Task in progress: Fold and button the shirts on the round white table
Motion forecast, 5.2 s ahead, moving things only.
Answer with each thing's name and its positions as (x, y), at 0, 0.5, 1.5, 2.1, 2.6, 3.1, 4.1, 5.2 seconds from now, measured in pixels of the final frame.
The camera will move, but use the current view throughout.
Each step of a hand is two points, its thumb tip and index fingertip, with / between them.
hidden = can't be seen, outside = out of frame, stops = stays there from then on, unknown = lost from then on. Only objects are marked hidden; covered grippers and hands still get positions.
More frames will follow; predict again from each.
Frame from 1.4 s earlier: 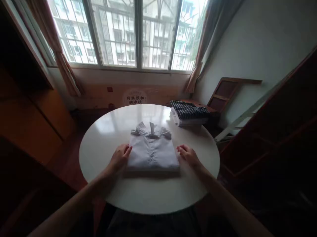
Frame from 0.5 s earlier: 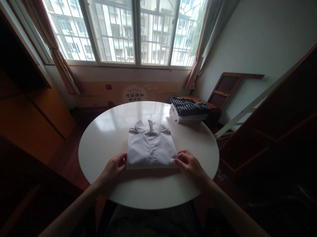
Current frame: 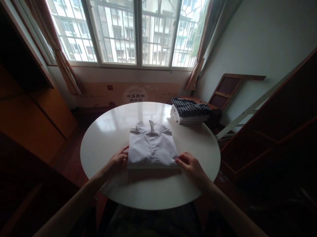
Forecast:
left hand: (129, 155)/(133, 146) (136, 148)/(138, 142) (131, 161)/(137, 158) (131, 163)/(129, 171) (136, 141)/(133, 147) (133, 137)/(131, 142) (135, 142)/(131, 151) (136, 131)/(136, 134)
right hand: (176, 159)/(177, 162) (176, 159)/(177, 162) (178, 157)/(179, 162) (176, 160)/(181, 166) (169, 136)/(169, 141) (171, 132)/(171, 133) (169, 131)/(171, 139) (166, 130)/(166, 133)

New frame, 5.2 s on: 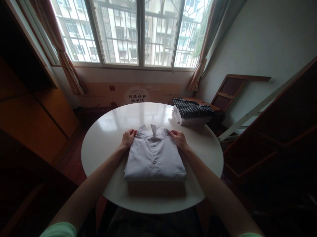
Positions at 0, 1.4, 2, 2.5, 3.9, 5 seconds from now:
left hand: (137, 132)/(137, 135) (142, 131)/(138, 135) (140, 133)/(140, 130) (138, 133)/(139, 134) (136, 122)/(138, 126) (154, 133)/(156, 133)
right hand: (168, 132)/(168, 135) (166, 134)/(166, 133) (166, 135)/(166, 134) (171, 134)/(168, 135) (166, 124)/(166, 127) unknown

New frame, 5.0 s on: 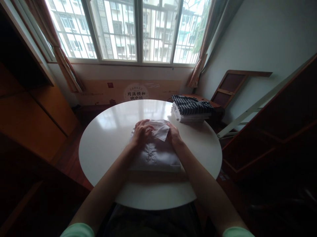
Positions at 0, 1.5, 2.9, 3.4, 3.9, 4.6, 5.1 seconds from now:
left hand: (152, 130)/(154, 130) (151, 131)/(154, 133) (145, 127)/(147, 119) (139, 124)/(139, 123) (139, 120)/(139, 122) (136, 120)/(137, 124) (135, 120)/(135, 123)

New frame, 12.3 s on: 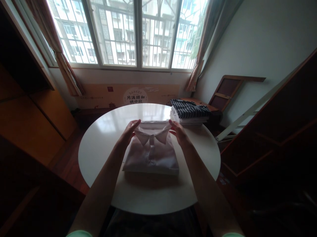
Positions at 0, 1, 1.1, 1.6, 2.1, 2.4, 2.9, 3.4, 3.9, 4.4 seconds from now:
right hand: (169, 122)/(168, 124) (173, 127)/(170, 126) (172, 128)/(168, 126) (156, 131)/(157, 131) (156, 130)/(156, 132) (156, 131)/(155, 132) (161, 128)/(160, 130) (158, 129)/(156, 130) (160, 129)/(158, 130) (165, 126)/(163, 128)

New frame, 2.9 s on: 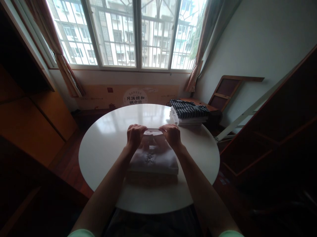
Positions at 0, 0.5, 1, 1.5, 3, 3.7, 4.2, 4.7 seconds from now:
left hand: (147, 129)/(147, 130) (152, 132)/(153, 133) (144, 128)/(144, 128) (140, 125)/(140, 126) (136, 125)/(136, 125) (146, 133)/(145, 135) (150, 133)/(144, 133) (148, 130)/(143, 122)
right hand: (160, 129)/(159, 130) (157, 130)/(155, 131) (159, 129)/(157, 131) (164, 127)/(163, 128) (173, 125)/(170, 124) (160, 135)/(159, 136) (157, 134)/(159, 135) (159, 131)/(162, 129)

